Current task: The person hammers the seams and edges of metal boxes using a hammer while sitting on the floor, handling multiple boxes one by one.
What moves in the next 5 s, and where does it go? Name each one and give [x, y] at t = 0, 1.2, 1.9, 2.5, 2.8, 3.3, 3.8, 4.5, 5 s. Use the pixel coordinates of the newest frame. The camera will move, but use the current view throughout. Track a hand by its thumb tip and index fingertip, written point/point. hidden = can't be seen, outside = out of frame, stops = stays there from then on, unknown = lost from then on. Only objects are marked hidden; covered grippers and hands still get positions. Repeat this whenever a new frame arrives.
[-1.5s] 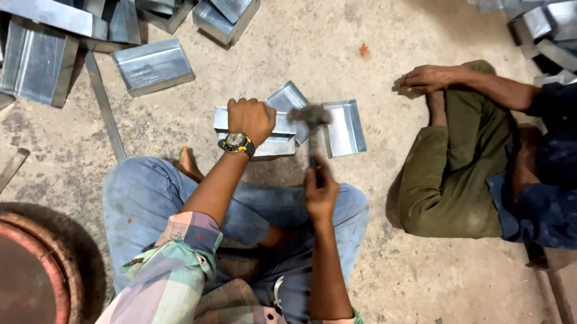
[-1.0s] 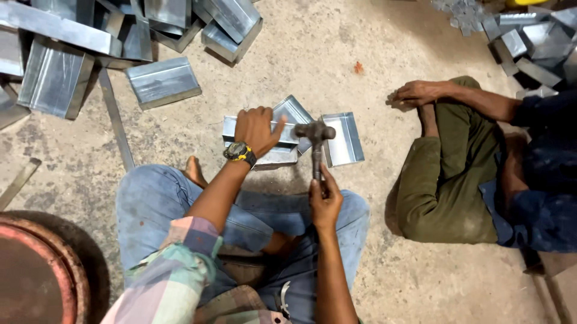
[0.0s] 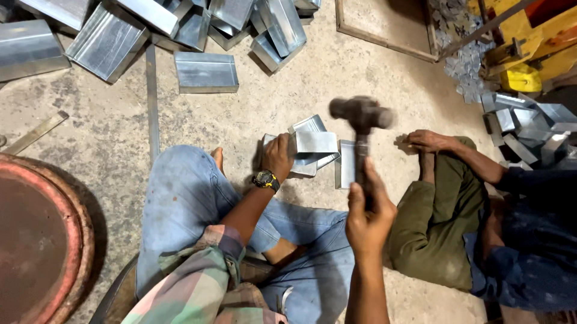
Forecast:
ball-peen hammer: [362, 144] [353, 198] [354, 194] [352, 192] [350, 191] [354, 179] [336, 183] [353, 178] [336, 166]
open sheet-metal box: [311, 127] [311, 127] [311, 127] [316, 118] [292, 129] [296, 147] [296, 148] [293, 150] [290, 155]
left hand: [289, 155]/[286, 136] outside [291, 130]/[298, 127] [307, 124]/[303, 124] [277, 150]/[275, 149] [311, 149]/[301, 121] [304, 147]/[300, 121] [299, 156]/[298, 125] [296, 160]/[295, 133]
right hand: [354, 188]/[367, 164] [343, 211]/[355, 201] [343, 206]/[352, 198] [341, 204]/[352, 194] [340, 207]/[352, 195] [344, 206]/[361, 192] [334, 206]/[343, 190] [340, 205]/[355, 192] [329, 187]/[342, 174]

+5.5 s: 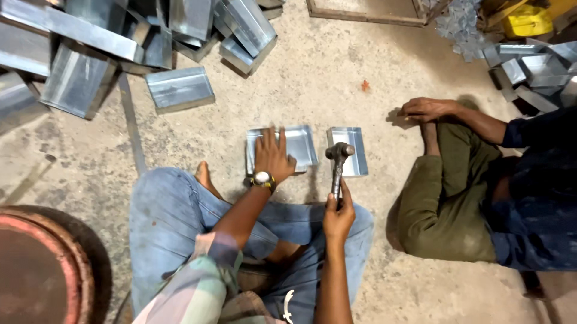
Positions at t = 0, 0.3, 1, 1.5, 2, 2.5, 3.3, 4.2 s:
ball-peen hammer: [338, 171] [366, 175] [331, 175] [323, 170] [363, 167] [338, 162] [338, 166] [347, 178]
open sheet-metal box: [281, 148] [283, 143] [280, 152] [276, 162] [273, 148] [276, 149] [275, 154] [276, 155]
left hand: [287, 160]/[275, 129] [290, 156]/[277, 119] [288, 166]/[275, 128] [280, 166]/[271, 138] [277, 152]/[278, 139] [278, 153]/[278, 139] [276, 145]/[276, 139] [240, 161]/[215, 138]
right hand: [330, 196]/[342, 181] [346, 204]/[366, 188] [326, 198]/[337, 182] [319, 189]/[329, 171] [355, 199]/[371, 180] [336, 192]/[345, 173] [333, 196]/[343, 178] [339, 209]/[356, 186]

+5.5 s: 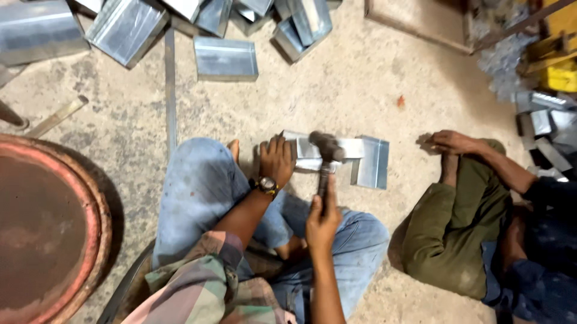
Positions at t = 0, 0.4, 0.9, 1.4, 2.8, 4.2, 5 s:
ball-peen hammer: [325, 168] [373, 181] [390, 181] [362, 168] [361, 173] [351, 174] [482, 210]
open sheet-metal box: [323, 149] [321, 143] [322, 154] [321, 152] [306, 142] [312, 142] [331, 151]
left hand: [295, 155]/[288, 140] [297, 132]/[302, 116] [319, 143]/[324, 131] [316, 138]/[322, 127] [305, 138]/[307, 133] [287, 152]/[284, 137] [327, 141]/[334, 130]
right hand: [320, 196]/[335, 176] [357, 217]/[379, 195] [376, 209]/[394, 188] [357, 202]/[368, 182] [349, 200]/[363, 185] [332, 196]/[344, 186] [433, 245]/[470, 229]

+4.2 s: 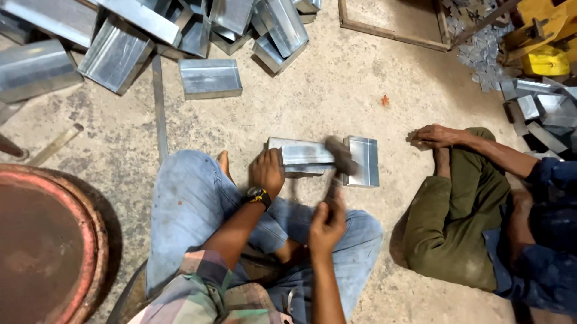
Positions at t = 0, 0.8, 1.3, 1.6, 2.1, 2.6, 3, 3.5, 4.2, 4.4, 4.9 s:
ball-peen hammer: [337, 177] [454, 192] [374, 176] [361, 175] [383, 179] [349, 178] [345, 194] [338, 194] [331, 197] [327, 193] [328, 191]
open sheet-metal box: [302, 155] [314, 157] [314, 158] [311, 153] [295, 155] [291, 151] [277, 136] hidden hidden hidden hidden
open sheet-metal box: [362, 162] [362, 162] [362, 162] [362, 162] [362, 162] [362, 162] [362, 162] [362, 162] [359, 172] [359, 165] [306, 150]
left hand: [281, 167]/[276, 153] [312, 149]/[317, 139] [313, 151]/[317, 142] [294, 148]/[300, 119] [295, 155]/[303, 133] [289, 157]/[295, 132] [260, 119]/[262, 125] [240, 48]/[231, 44] [343, 175]/[340, 176] [351, 167]/[347, 166] [316, 174]/[314, 171]
right hand: [323, 200]/[332, 190] [414, 232]/[448, 212] [367, 214]/[381, 192] [356, 209]/[369, 187] [373, 213]/[388, 193] [341, 205]/[353, 189] [337, 206]/[348, 196] [332, 207]/[343, 196] [325, 215]/[332, 195] [323, 215]/[330, 197] [322, 210]/[329, 196]

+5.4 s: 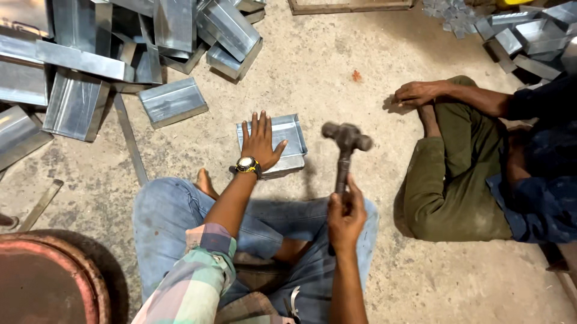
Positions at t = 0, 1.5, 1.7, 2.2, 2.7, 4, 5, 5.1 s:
ball-peen hammer: [343, 162] [327, 151] [309, 158] [333, 156] [335, 158] [319, 156] [343, 138] [320, 149]
open sheet-metal box: [272, 140] [273, 156] [270, 157] [278, 143] [271, 135] [267, 158] [265, 139] [267, 147]
left hand: [285, 142]/[266, 117] [284, 169]/[272, 137] [282, 168]/[271, 139] [271, 154]/[268, 141] [281, 147]/[261, 114] [279, 171]/[266, 139] [274, 146]/[268, 132] [273, 148]/[270, 133]
right hand: [333, 197]/[347, 178] [320, 186]/[330, 168] [311, 184]/[318, 166] [325, 183]/[336, 166] [324, 187]/[337, 173] [314, 184]/[324, 167] [328, 168]/[342, 151] [319, 172]/[327, 150]

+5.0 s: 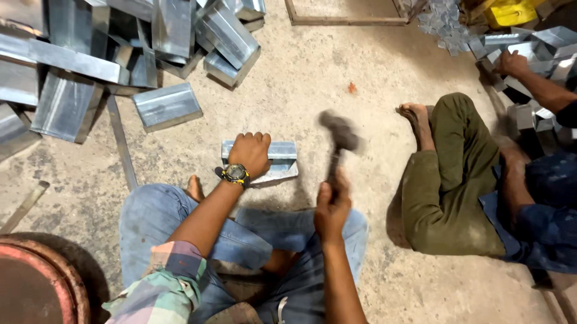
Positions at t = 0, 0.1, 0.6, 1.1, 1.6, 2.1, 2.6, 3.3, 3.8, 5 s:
ball-peen hammer: [336, 156] [314, 166] [316, 173] [337, 182] [282, 188] [270, 196] [317, 197] [311, 177] [337, 192] [304, 179]
open sheet-metal box: [260, 155] [261, 163] [263, 163] [260, 169] [270, 168] [276, 173] [261, 176] [262, 173] [264, 164] [252, 172]
left hand: [268, 161]/[263, 147] [267, 163]/[264, 149] [274, 171]/[268, 155] [253, 170]/[253, 148] [242, 182]/[236, 170] [248, 189]/[238, 174] [239, 173]/[239, 160] [248, 172]/[251, 157] [235, 169]/[236, 151] [252, 169]/[251, 157]
right hand: [322, 185]/[336, 168] [313, 188]/[320, 166] [318, 200]/[326, 180] [330, 218]/[345, 196] [289, 211]/[300, 194] [271, 228]/[276, 206] [314, 232]/[329, 207] [310, 214]/[319, 191] [335, 228]/[344, 206] [300, 206]/[305, 194]

